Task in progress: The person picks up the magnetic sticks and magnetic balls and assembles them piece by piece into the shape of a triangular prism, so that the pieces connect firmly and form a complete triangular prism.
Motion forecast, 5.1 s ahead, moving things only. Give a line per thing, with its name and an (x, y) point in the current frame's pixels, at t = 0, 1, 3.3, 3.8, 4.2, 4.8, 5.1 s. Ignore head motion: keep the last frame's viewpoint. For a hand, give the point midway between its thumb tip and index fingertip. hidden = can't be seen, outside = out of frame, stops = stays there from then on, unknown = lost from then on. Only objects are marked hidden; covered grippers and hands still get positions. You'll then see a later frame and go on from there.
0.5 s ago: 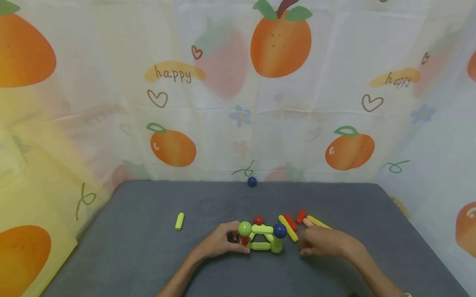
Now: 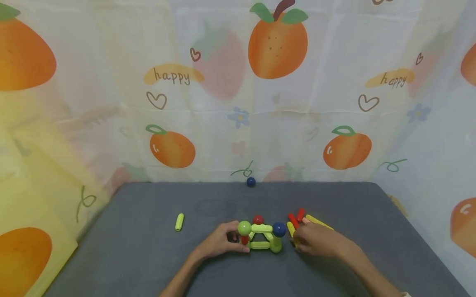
magnetic stick-and-ball frame: (261, 236) (260, 234) (252, 228) (254, 227) (257, 229) (258, 230) (261, 231)
long yellow magnetic stick: (291, 230) (259, 244) (251, 224) (253, 217) (256, 219) (257, 220) (260, 220)
left hand: (242, 243) (244, 244) (246, 232) (245, 222) (245, 225) stops
right hand: (292, 250) (265, 258) unknown

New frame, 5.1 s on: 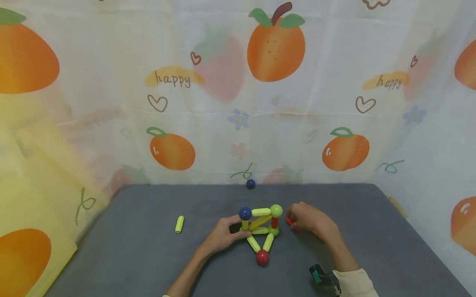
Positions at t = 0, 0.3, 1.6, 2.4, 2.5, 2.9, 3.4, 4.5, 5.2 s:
short red magnetic stick: (289, 221) (288, 227) (263, 247) stops
dark blue magnetic ball: (251, 184) (251, 184) (251, 184) (251, 184) (251, 184) (250, 184) (277, 194) (265, 235) (265, 238)
right hand: (284, 224) (286, 231) (257, 251) (262, 196) (258, 183) (249, 192) (267, 196) (258, 241) (256, 244)

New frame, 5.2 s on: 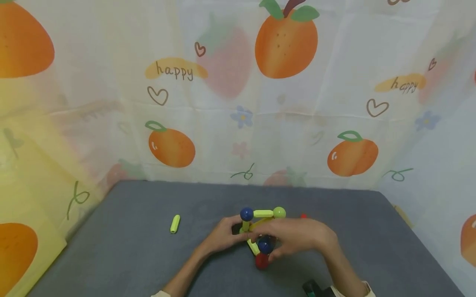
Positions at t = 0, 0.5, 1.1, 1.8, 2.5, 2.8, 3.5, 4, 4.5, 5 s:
short red magnetic stick: (303, 216) (303, 216) (295, 218) (278, 225) (277, 227) (277, 225) (275, 227) stops
left hand: (250, 230) (249, 230) (250, 230) (251, 229) (250, 228) (250, 229) (255, 229) (256, 230) (251, 232) (177, 220)
right hand: (256, 251) (290, 221) (291, 218) (272, 227) (262, 243) (269, 233) (270, 226) (270, 225) (269, 229) (265, 233)

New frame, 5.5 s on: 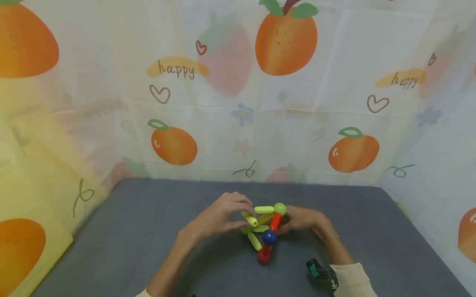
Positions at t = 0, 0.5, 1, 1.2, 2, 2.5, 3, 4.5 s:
magnetic stick-and-ball frame: (264, 229) (266, 230) (265, 231) (266, 230) (266, 231) (265, 219) stops
short red magnetic stick: (266, 248) (266, 248) (266, 249) (269, 250) (272, 251) (280, 228) (279, 225) hidden
short red magnetic stick: (275, 222) (275, 223) (275, 222) (276, 223) (278, 224) (270, 205) stops
dark blue magnetic ball: (269, 238) (269, 237) (269, 237) (273, 238) (276, 240) (283, 216) stops
short lime green magnetic stick: (250, 219) (258, 222) (258, 226) (258, 229) (261, 228) (266, 219) stops
long pink magnetic stick: (322, 236) (322, 236) (322, 236) (322, 236) (322, 236) (322, 236) (314, 243) (261, 231)
left hand: (246, 222) (255, 223) (256, 227) (257, 229) (251, 228) stops
right hand: (266, 228) (266, 227) (265, 228) (266, 228) (268, 229) (276, 208) (299, 241) (264, 238)

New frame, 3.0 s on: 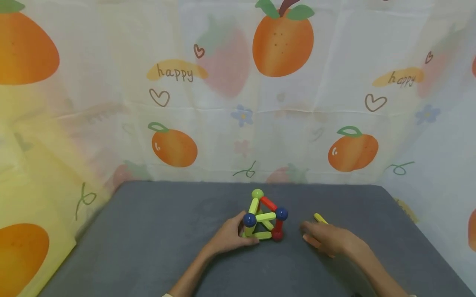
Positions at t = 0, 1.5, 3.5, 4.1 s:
short red magnetic stick: (279, 225) hidden (250, 227) (248, 228)
short red magnetic stick: (269, 204) (269, 206) (269, 215) (268, 216)
dark blue magnetic ball: (282, 214) (280, 216) (252, 217) (252, 216)
short lime green magnetic stick: (266, 217) (263, 219) (258, 205) (259, 204)
long pink magnetic stick: (313, 242) (261, 230) hidden hidden
long yellow magnetic stick: (321, 219) (321, 219) hidden (263, 235)
right hand: (299, 241) (265, 238) unknown

